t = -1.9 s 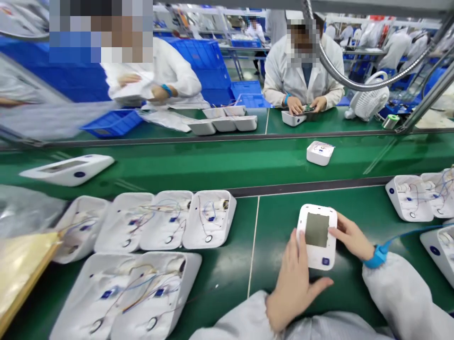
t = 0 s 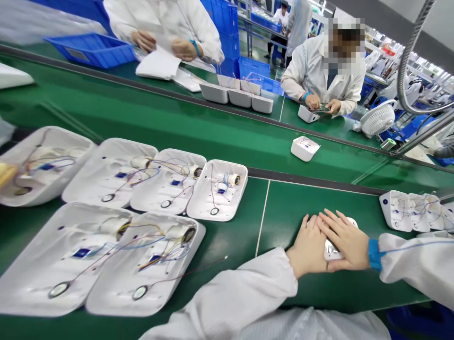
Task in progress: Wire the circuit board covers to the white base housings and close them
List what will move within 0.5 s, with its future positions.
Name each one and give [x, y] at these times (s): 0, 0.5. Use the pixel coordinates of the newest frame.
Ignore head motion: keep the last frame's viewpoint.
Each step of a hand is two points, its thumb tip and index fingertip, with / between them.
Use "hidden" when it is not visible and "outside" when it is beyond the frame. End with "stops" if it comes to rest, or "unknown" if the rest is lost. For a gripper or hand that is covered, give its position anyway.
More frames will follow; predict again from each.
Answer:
right hand: [326, 271]/[317, 225] [323, 243]/[318, 213]

